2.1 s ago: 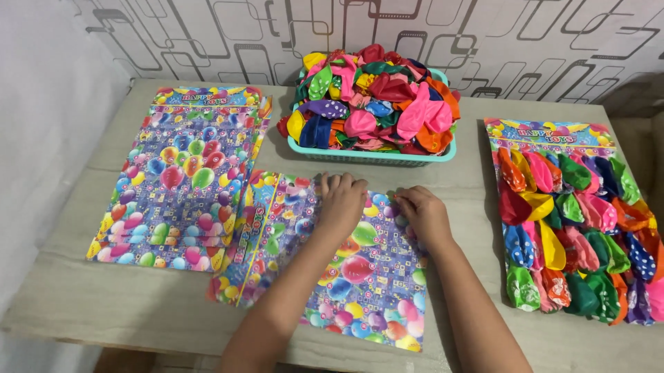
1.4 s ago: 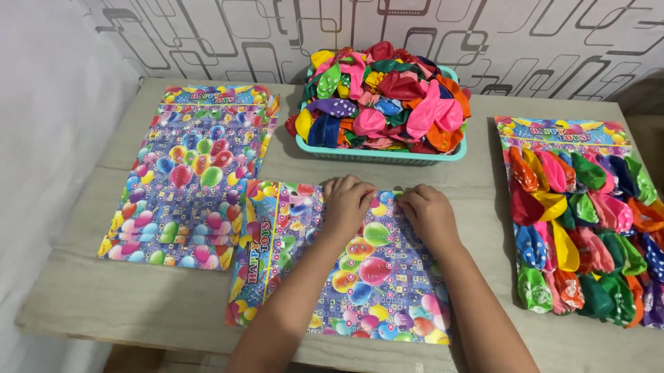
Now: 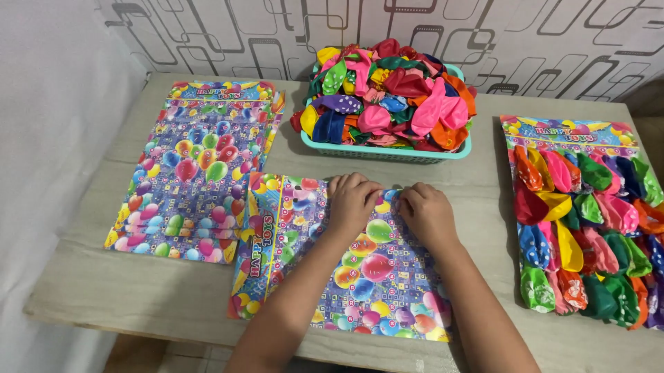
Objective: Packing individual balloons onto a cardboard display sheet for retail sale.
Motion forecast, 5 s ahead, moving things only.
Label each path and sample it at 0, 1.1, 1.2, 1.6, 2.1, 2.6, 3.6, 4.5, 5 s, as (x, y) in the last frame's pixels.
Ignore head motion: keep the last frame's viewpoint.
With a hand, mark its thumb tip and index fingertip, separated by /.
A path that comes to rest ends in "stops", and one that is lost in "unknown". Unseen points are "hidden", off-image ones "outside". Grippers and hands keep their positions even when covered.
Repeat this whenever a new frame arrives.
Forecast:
orange polka-dot balloon: hidden (423, 198) (425, 198) (405, 194) stops
pink balloon: (427, 110) (427, 110) (427, 110) (427, 110) (464, 117) (411, 211) (402, 204) (391, 198) hidden
left hand: (381, 194)/(380, 190) (386, 209)/(389, 197) (391, 218)/(395, 201) (388, 213)/(392, 199) (385, 203)/(389, 188) (392, 209)/(395, 192) (388, 206)/(382, 184) (379, 200)/(372, 179) (348, 193)/(352, 180)
right hand: (404, 202)/(405, 199) (439, 197)/(438, 189) (441, 195)/(439, 186) (448, 130)/(449, 128) (474, 108)/(484, 106) (406, 200)/(406, 187) (391, 206)/(389, 199) (391, 203)/(390, 202) (400, 205)/(398, 204)

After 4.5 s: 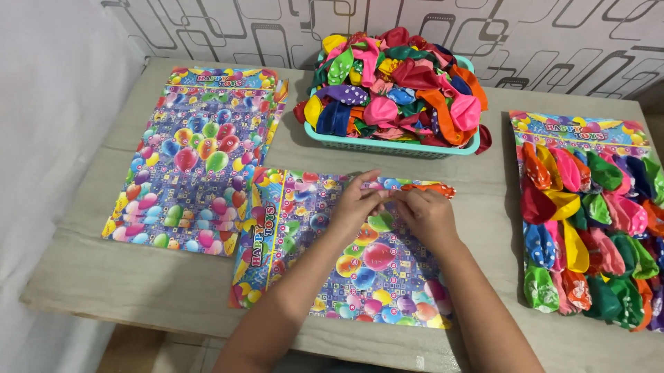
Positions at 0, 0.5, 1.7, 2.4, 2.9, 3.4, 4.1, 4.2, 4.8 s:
pink balloon: (395, 194) hidden hidden (434, 203) (432, 205) (417, 206) (405, 219) stops
left hand: (384, 195)/(377, 173) (351, 187)/(355, 174) (355, 178)/(355, 175) (349, 182)/(350, 165) (380, 209)/(383, 190) (384, 214)/(385, 189) (365, 187)/(374, 176) (363, 187)/(373, 175) (361, 186)/(369, 176)
right hand: (396, 199)/(395, 197) (404, 201)/(402, 199) (402, 202)/(402, 200) (459, 198)/(457, 189) (453, 196)/(451, 186) (432, 196)/(439, 177) (418, 131)/(421, 128) (420, 130)/(423, 126) (374, 128)/(373, 132)

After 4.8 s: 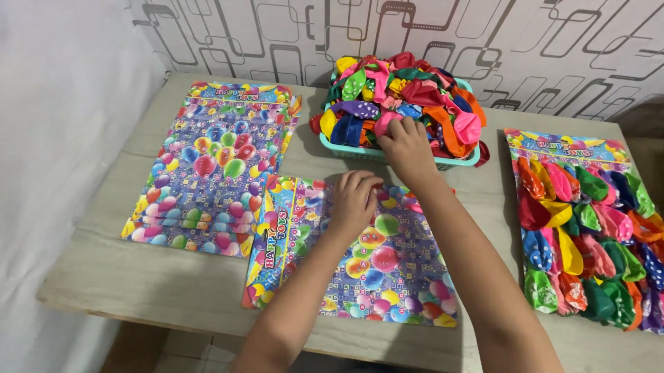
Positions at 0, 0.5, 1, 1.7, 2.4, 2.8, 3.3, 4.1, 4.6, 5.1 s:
dark green balloon: hidden (421, 193) (429, 204) (417, 210) hidden hidden hidden (457, 214) (452, 222) hidden
left hand: (372, 191)/(380, 182) (393, 199)/(395, 175) (396, 211)/(400, 207) (410, 217)/(410, 196) (401, 212)/(396, 188) (402, 213)/(397, 191) (371, 197)/(371, 182) (382, 188)/(379, 188) stops
right hand: (385, 139)/(384, 142) (444, 190)/(444, 186) (452, 205)/(450, 200) (416, 216)/(409, 194) (411, 216)/(414, 218) (407, 215)/(413, 218) (418, 216)/(416, 213) (409, 219)/(410, 220) (405, 218)/(409, 218) (404, 218)/(406, 216)

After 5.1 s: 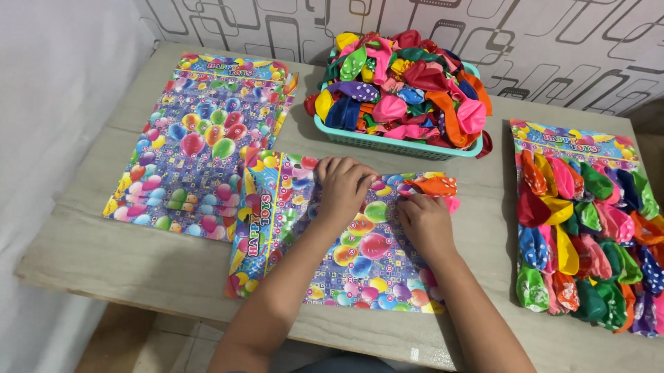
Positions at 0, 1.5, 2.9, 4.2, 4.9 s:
left hand: (376, 176)/(374, 176) (390, 217)/(377, 184) (391, 206)/(375, 179) (402, 218)/(405, 202) (395, 209)/(393, 192)
right hand: (399, 209)/(400, 207) (438, 201)/(440, 189) (366, 126)/(367, 126) (399, 213)/(401, 200) (400, 209)/(398, 202)

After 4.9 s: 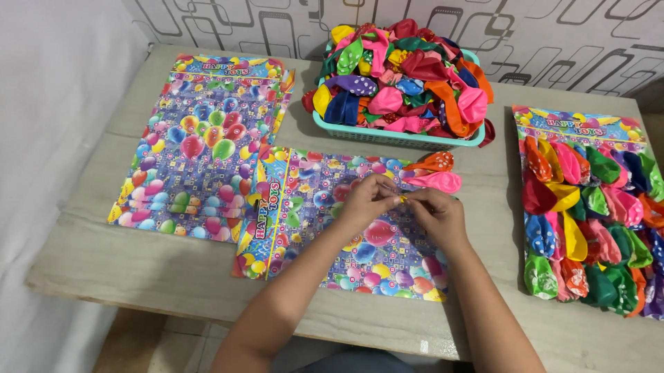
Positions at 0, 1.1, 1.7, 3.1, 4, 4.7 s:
yellow balloon: (405, 200) hidden hidden hidden hidden (437, 202)
left hand: (400, 203)/(396, 186) (357, 181)/(370, 168) (346, 173)/(356, 155) (346, 158)/(353, 157) (348, 160)/(353, 158) (373, 205)/(364, 174)
right hand: (404, 203)/(403, 196) (413, 204)/(411, 201) (404, 211)/(405, 207) (406, 202)/(409, 198) (401, 205)/(400, 200) (467, 205)/(463, 186)

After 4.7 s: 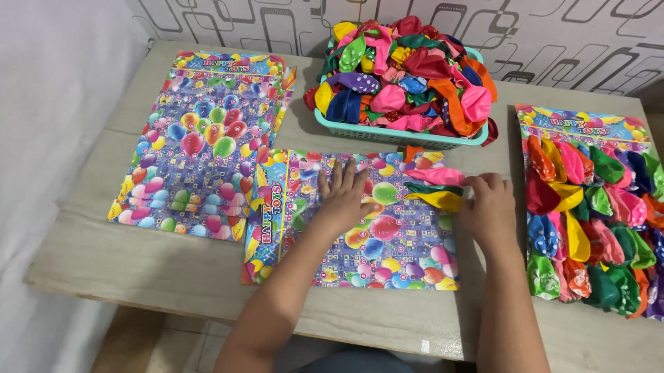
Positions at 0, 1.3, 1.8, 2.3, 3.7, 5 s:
orange polka-dot balloon: (412, 153) (412, 153) (412, 153) (412, 153) (412, 153) (433, 166)
yellow balloon: (439, 200) (415, 197) (433, 197) hidden (442, 222) (442, 222)
left hand: (374, 203)/(366, 171) (375, 202)/(366, 171) (373, 203)/(365, 170) (356, 166)/(353, 145) (381, 204)/(373, 172) (380, 208)/(378, 178)
right hand: (469, 203)/(465, 183) (427, 201)/(420, 192) (455, 195)/(451, 184) (415, 201)/(415, 197) (461, 193)/(464, 183) (451, 184)/(442, 156)

